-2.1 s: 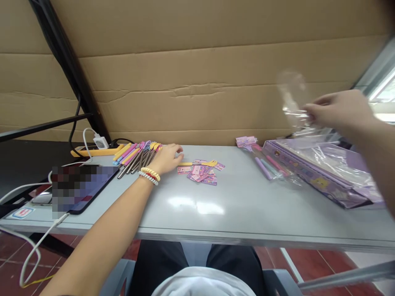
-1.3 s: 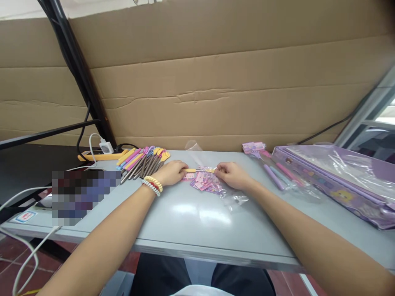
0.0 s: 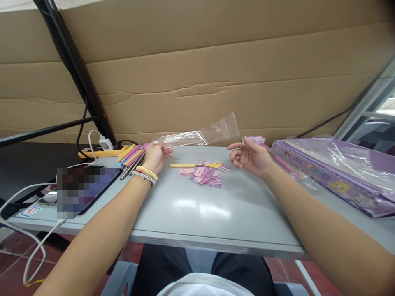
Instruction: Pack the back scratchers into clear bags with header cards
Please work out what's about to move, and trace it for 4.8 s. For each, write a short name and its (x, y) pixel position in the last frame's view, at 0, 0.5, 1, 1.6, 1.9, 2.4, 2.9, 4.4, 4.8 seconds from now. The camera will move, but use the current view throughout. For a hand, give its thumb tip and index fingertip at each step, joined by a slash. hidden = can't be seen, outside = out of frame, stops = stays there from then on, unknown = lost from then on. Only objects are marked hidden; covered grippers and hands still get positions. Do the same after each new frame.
clear plastic bag: (197, 136) (226, 146) (215, 150) (183, 154) (180, 153) (181, 153) (189, 156) (180, 143) (180, 143)
yellow back scratcher: (196, 165) (205, 164) (201, 165) (198, 165) (197, 165) (205, 159) (209, 158) (209, 162) (214, 157)
left hand: (164, 142)/(163, 143) (198, 153)/(191, 154) (206, 163)/(204, 167) (183, 155)/(179, 145) (182, 162)/(187, 161) (186, 160)/(186, 155) (193, 162)/(193, 156) (188, 154)/(184, 140) (189, 148)/(184, 139)
right hand: (238, 140)/(228, 151) (215, 156)/(211, 151) (212, 164)/(215, 170) (211, 166)/(209, 163) (212, 165)/(209, 164) (219, 154)/(215, 159) (223, 150)/(220, 154) (211, 166)/(213, 167) (215, 162)/(216, 165)

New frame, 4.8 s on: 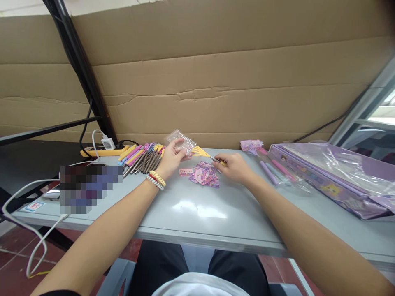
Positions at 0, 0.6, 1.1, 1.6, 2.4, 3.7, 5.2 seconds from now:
clear plastic bag: (181, 144) (185, 148) (188, 150) (196, 143) (172, 141) (172, 141) (187, 141)
yellow back scratcher: (213, 158) (214, 157) (216, 160) (218, 153) (196, 152) (184, 150) (190, 146)
left hand: (189, 149)/(184, 140) (198, 167)/(198, 145) (199, 174)/(204, 149) (200, 162)/(198, 156) (182, 141)/(180, 145) (195, 157)/(194, 157) (209, 175)/(208, 179)
right hand: (214, 163)/(215, 166) (215, 161)/(219, 168) (212, 159)/(211, 153) (215, 155)/(217, 160) (212, 163)/(214, 166) (204, 177)/(211, 170) (206, 174)/(199, 156)

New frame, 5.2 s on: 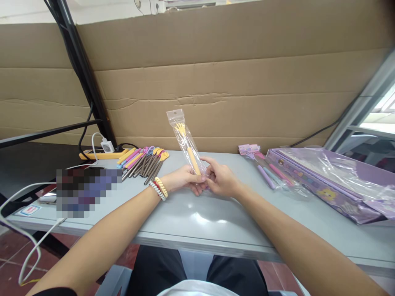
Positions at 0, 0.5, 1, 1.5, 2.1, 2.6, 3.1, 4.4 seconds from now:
clear plastic bag: (186, 146) (192, 138) (186, 146) (175, 147) (186, 145) (193, 141) (194, 141) (197, 158)
yellow back scratcher: (189, 150) (195, 144) (190, 150) (180, 149) (191, 151) (197, 150) (196, 150) (199, 162)
left hand: (208, 179)/(207, 183) (203, 159)/(202, 160) (202, 158)/(197, 164) (190, 151)/(189, 156) (201, 160)/(197, 166) (209, 176)/(205, 164) (209, 175)/(206, 164) (209, 183)/(206, 182)
right hand: (205, 178)/(198, 160) (205, 173)/(198, 156) (205, 176)/(199, 155) (204, 181)/(198, 167) (203, 173)/(205, 176) (205, 170)/(211, 173) (203, 169)/(208, 165) (202, 177)/(215, 180)

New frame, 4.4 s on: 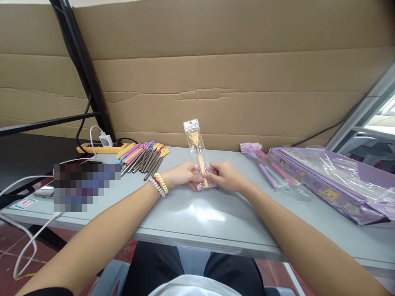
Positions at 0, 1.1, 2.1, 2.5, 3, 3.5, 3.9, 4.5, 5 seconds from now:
clear plastic bag: (198, 155) (208, 125) (207, 132) (207, 131) (208, 131) (208, 133) (203, 141) (205, 154) (208, 158)
yellow back scratcher: (200, 159) (204, 137) (203, 141) (203, 140) (204, 140) (204, 141) (199, 147) (200, 158) (204, 161)
pink and purple header card: hidden hidden hidden hidden hidden (210, 170) (220, 153) (227, 151) (235, 152)
left hand: (210, 181)/(207, 180) (196, 164)/(199, 160) (192, 163)/(195, 162) (192, 163)/(195, 160) (192, 164)/(196, 160) (192, 164)/(194, 162) (186, 164)/(187, 167) (183, 167)/(182, 171) (186, 171)/(185, 174)
right hand: (203, 175)/(216, 178) (205, 174)/(214, 179) (201, 175)/(201, 168) (206, 171)/(213, 176) (206, 168)/(213, 172) (210, 173)/(212, 172) (223, 157)/(225, 157) (229, 158)/(231, 160) (235, 156)/(237, 157)

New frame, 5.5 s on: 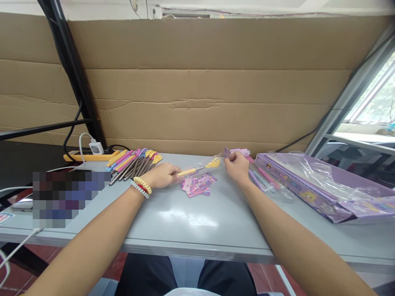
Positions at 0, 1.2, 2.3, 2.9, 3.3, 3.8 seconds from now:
right hand: (228, 160)/(231, 161) (229, 159)/(228, 162) (233, 157)/(231, 156) (229, 157)/(229, 156) (229, 159)/(229, 152) (229, 157)/(228, 157)

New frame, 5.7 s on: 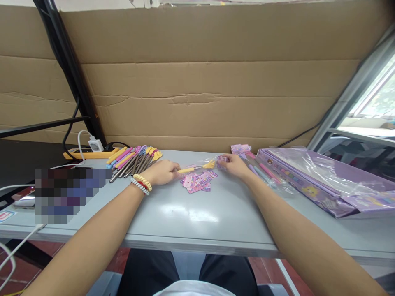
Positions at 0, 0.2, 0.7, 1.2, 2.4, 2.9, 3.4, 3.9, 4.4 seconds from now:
clear plastic bag: (200, 167) (201, 166) (202, 166) (203, 163) (225, 171) (216, 156) (176, 142) (183, 147) (200, 140)
yellow back scratcher: (196, 169) (198, 167) (198, 168) (198, 165) (216, 171) (208, 162) (179, 148) (187, 154) (205, 145)
pink and purple header card: (222, 161) (226, 160) (226, 160) (227, 152) (258, 172) (240, 143) (166, 114) (172, 120) (186, 123)
left hand: (177, 174)/(179, 175) (178, 173)/(179, 174) (179, 173)/(178, 175) (184, 173)/(182, 175) (187, 163)/(185, 162) (187, 185)/(186, 183) (195, 173)/(191, 171) (200, 175)/(199, 179) (193, 167)/(194, 159)
right hand: (219, 161)/(217, 161) (223, 161)/(222, 160) (223, 160)/(223, 157) (220, 152)/(226, 141) (200, 174)/(189, 176) (193, 177)/(187, 182) (191, 177)/(190, 173) (189, 180)/(195, 177) (217, 166)/(224, 169)

